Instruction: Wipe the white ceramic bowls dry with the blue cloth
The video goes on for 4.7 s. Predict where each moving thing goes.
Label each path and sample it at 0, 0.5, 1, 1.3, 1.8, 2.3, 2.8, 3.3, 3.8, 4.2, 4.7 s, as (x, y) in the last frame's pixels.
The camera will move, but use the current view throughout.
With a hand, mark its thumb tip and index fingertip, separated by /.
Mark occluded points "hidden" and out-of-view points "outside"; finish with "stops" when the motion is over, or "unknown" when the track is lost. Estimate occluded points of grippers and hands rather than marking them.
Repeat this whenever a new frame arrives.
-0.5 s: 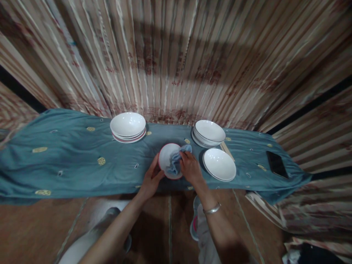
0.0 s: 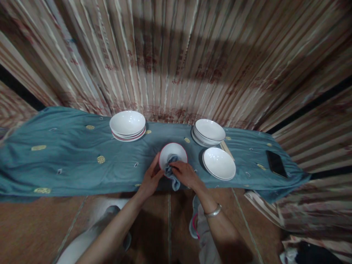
blue cloth: (173, 170) (167, 165) (169, 152) (176, 150) (172, 171) (170, 172) (168, 158) (175, 153) (173, 172) (171, 171) (168, 158)
right hand: (172, 169)/(167, 165) (167, 166)/(160, 159) (172, 161)/(168, 150) (176, 162)/(171, 153) (174, 169)/(166, 168) (167, 166)/(160, 165) (169, 163)/(165, 150) (176, 164)/(171, 155) (174, 168)/(167, 168) (169, 164)/(162, 163) (170, 160)/(166, 150)

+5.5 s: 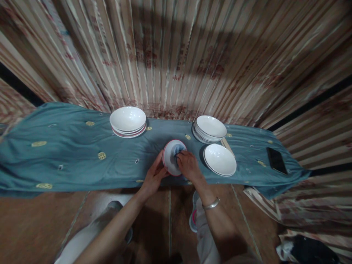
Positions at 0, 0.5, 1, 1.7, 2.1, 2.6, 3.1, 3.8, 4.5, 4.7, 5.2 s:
blue cloth: (178, 152) (174, 170) (170, 162) (178, 160) (179, 171) (176, 172) (170, 163) (171, 157) (177, 146) (172, 151) (167, 162)
right hand: (178, 158)/(176, 159) (170, 165)/(167, 169) (171, 156)/(166, 148) (182, 156)/(179, 153) (179, 162)/(179, 169) (170, 161)/(165, 162) (173, 154)/(167, 148) (172, 152)/(170, 143) (179, 148)/(179, 142) (171, 154)/(169, 144) (174, 170)/(166, 171)

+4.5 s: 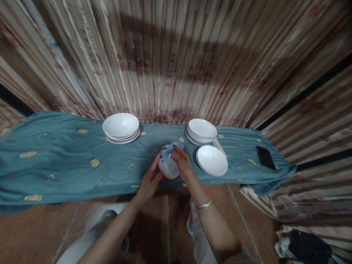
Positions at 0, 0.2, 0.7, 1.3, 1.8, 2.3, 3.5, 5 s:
white bowl with red rim and red pattern: (170, 162) (171, 162) (169, 159) (168, 161) (162, 157) (162, 158) (149, 165) (143, 171)
blue cloth: (171, 150) (165, 154) (161, 166) (175, 148) (178, 147) (177, 148) (143, 156) (147, 163)
left hand: (164, 170)/(160, 155) (164, 170)/(160, 154) (161, 170)/(154, 155) (164, 170)/(155, 154) (154, 165)/(140, 154) (170, 172)/(171, 172) (149, 165)/(149, 162) (137, 165)/(140, 164)
right hand: (172, 151)/(172, 146) (164, 157)/(163, 148) (168, 173)/(160, 174) (178, 161)/(174, 150) (179, 158)/(176, 150) (179, 157)/(175, 150) (155, 163)/(152, 150) (158, 163)/(158, 154)

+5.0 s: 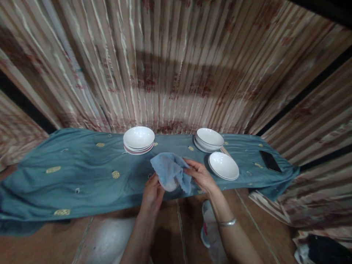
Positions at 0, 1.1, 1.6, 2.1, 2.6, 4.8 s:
white bowl with red rim and red pattern: (169, 177) (169, 173) (172, 173) (176, 174) (179, 172) (185, 170)
blue cloth: (172, 169) (167, 165) (172, 163) (177, 160) (187, 162) (195, 159)
left hand: (164, 171)/(165, 171) (168, 173)/(168, 170) (168, 170)/(166, 169) (173, 171)/(171, 172) (175, 170)/(173, 174) (176, 168)/(177, 168)
right hand: (183, 168)/(179, 161) (165, 173)/(160, 160) (174, 155)/(168, 149) (177, 165)/(174, 153) (190, 154)/(182, 151) (197, 153)/(188, 156)

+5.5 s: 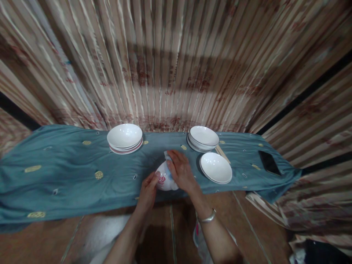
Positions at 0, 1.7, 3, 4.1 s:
white bowl with red rim and red pattern: (167, 177) (170, 179) (164, 177) (159, 170)
blue cloth: (169, 162) (183, 162) (162, 166) (174, 166)
left hand: (160, 173)/(164, 173) (156, 171)/(162, 175) (159, 175)/(159, 173) (148, 167)/(151, 165)
right hand: (168, 162)/(165, 153) (184, 154)/(178, 161) (161, 170)/(158, 159) (176, 167)/(175, 158)

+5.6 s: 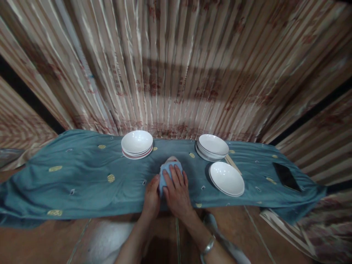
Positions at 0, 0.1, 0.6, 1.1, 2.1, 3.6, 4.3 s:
white bowl with red rim and red pattern: (171, 172) (172, 172) (173, 182) (173, 181) (168, 175) (169, 169) (177, 180)
blue cloth: (168, 173) (170, 172) (179, 170) (174, 170) (182, 175) (167, 176) (182, 164)
left hand: (161, 176)/(163, 177) (161, 176)/(164, 178) (170, 179)/(169, 185) (170, 179)/(169, 183) (159, 171)/(163, 168) (159, 174)/(161, 174) (174, 180)/(171, 188)
right hand: (167, 186)/(163, 172) (168, 184)/(166, 169) (181, 175)/(181, 160) (173, 181)/(172, 165) (186, 172)/(184, 164) (165, 193)/(159, 178) (183, 173)/(183, 158)

